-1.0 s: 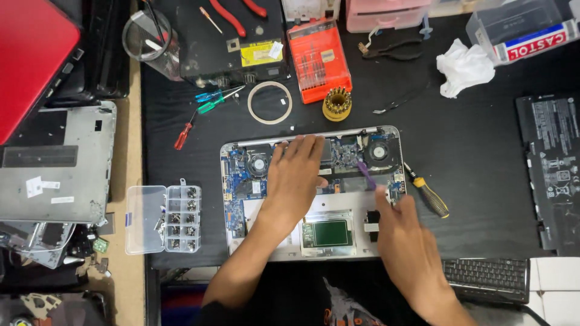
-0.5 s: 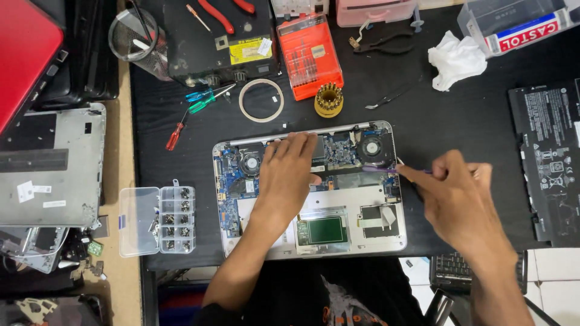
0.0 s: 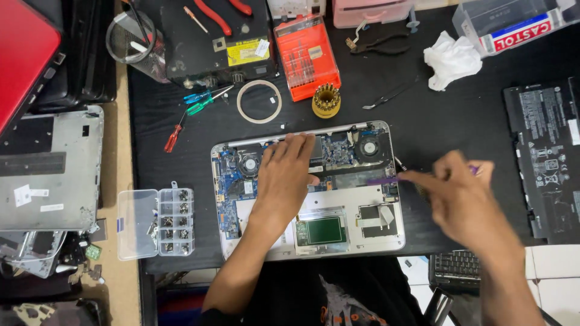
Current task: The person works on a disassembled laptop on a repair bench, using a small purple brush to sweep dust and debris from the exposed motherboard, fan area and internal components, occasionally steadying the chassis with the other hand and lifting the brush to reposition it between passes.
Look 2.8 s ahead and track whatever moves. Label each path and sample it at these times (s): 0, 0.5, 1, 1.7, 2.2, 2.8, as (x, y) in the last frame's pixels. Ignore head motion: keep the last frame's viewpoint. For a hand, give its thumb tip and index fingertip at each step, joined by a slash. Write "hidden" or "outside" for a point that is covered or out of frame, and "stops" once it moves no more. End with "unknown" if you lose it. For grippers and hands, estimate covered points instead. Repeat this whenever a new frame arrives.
purple toothbrush: (413, 177) (419, 194) (441, 171) (413, 123) (422, 129) (394, 141)
yellow and black screwdriver: (422, 182) (422, 182) (422, 182) (422, 182) (420, 173) (419, 165)
left hand: (315, 181)/(309, 142) (313, 178)/(310, 139) (313, 178)/(311, 141) (306, 176)/(312, 138) (293, 173)/(312, 141) (315, 175)/(308, 141)
right hand: (430, 191)/(404, 169) (435, 213)/(414, 184) (464, 181)/(443, 169) (432, 134)/(407, 118) (439, 155)/(424, 133) (440, 156)/(445, 146)

